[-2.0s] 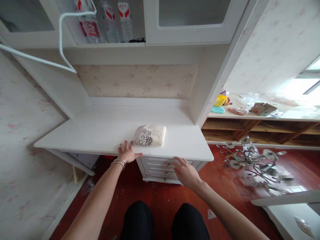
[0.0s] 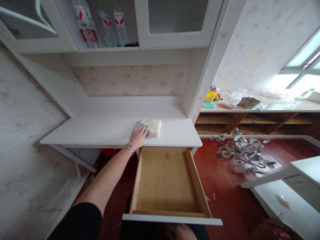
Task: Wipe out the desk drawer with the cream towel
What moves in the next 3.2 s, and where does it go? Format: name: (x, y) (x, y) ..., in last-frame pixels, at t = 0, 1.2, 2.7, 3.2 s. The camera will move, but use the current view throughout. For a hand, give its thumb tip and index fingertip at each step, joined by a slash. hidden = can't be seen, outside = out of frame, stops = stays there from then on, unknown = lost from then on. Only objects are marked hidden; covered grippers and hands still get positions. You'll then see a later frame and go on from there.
cream patterned towel: (148, 128) (148, 138) (156, 155) (156, 161)
left hand: (144, 138)/(148, 130) (148, 149)/(152, 136) (155, 164)/(161, 155) (158, 172)/(160, 159)

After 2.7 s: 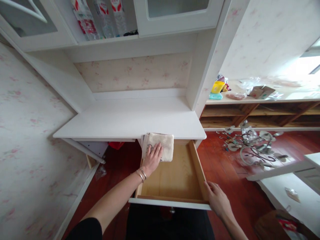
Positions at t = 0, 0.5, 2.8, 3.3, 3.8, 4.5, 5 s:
cream patterned towel: (158, 147) (159, 153) (165, 153) (180, 161) (179, 178) (159, 153) (178, 154)
left hand: (157, 155)/(163, 147) (160, 163)/(163, 151) (165, 164)/(171, 156) (182, 173)/(187, 169) (174, 188)/(182, 186) (155, 164)/(162, 157) (178, 167)/(184, 159)

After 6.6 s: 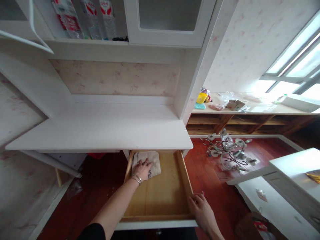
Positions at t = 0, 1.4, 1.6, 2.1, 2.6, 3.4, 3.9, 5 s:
cream patterned towel: (146, 165) (147, 191) (144, 188) (150, 165) (167, 169) (165, 193) (145, 175) (168, 175)
left hand: (145, 178)/(153, 163) (139, 205)/(152, 197) (134, 203)/(148, 191) (148, 179)/(157, 165) (170, 188)/(176, 175) (162, 209)/(170, 201) (144, 189)/(151, 177) (168, 187)/(174, 181)

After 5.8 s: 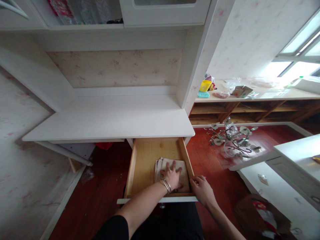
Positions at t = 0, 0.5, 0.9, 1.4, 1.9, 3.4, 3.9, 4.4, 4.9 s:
cream patterned towel: (171, 175) (153, 176) (149, 167) (157, 152) hidden (151, 155) (170, 158) (168, 178) (148, 165)
left hand: (185, 189)/(182, 169) (162, 186)/(161, 166) (157, 175)/(157, 157) (166, 159)/(166, 147) unknown

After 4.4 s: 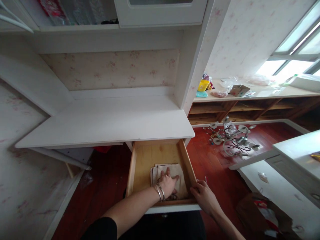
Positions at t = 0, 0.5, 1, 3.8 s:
cream patterned towel: (169, 181) (148, 168) (150, 156) (150, 194)
left hand: (178, 195)/(179, 176) (150, 173)/(154, 160) (156, 171)/(155, 155) (142, 203)/(148, 204)
right hand: (193, 187)/(192, 191) (193, 187)/(191, 191) (193, 187)/(192, 190) (196, 181)/(195, 181)

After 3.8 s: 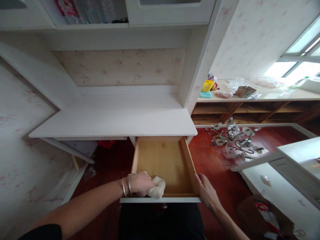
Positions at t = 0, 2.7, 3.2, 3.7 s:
cream patterned towel: (152, 185) hidden (177, 146) (188, 179)
right hand: (197, 176)/(195, 176) (194, 179)/(193, 177) (197, 178)/(195, 177) (204, 177)/(199, 175)

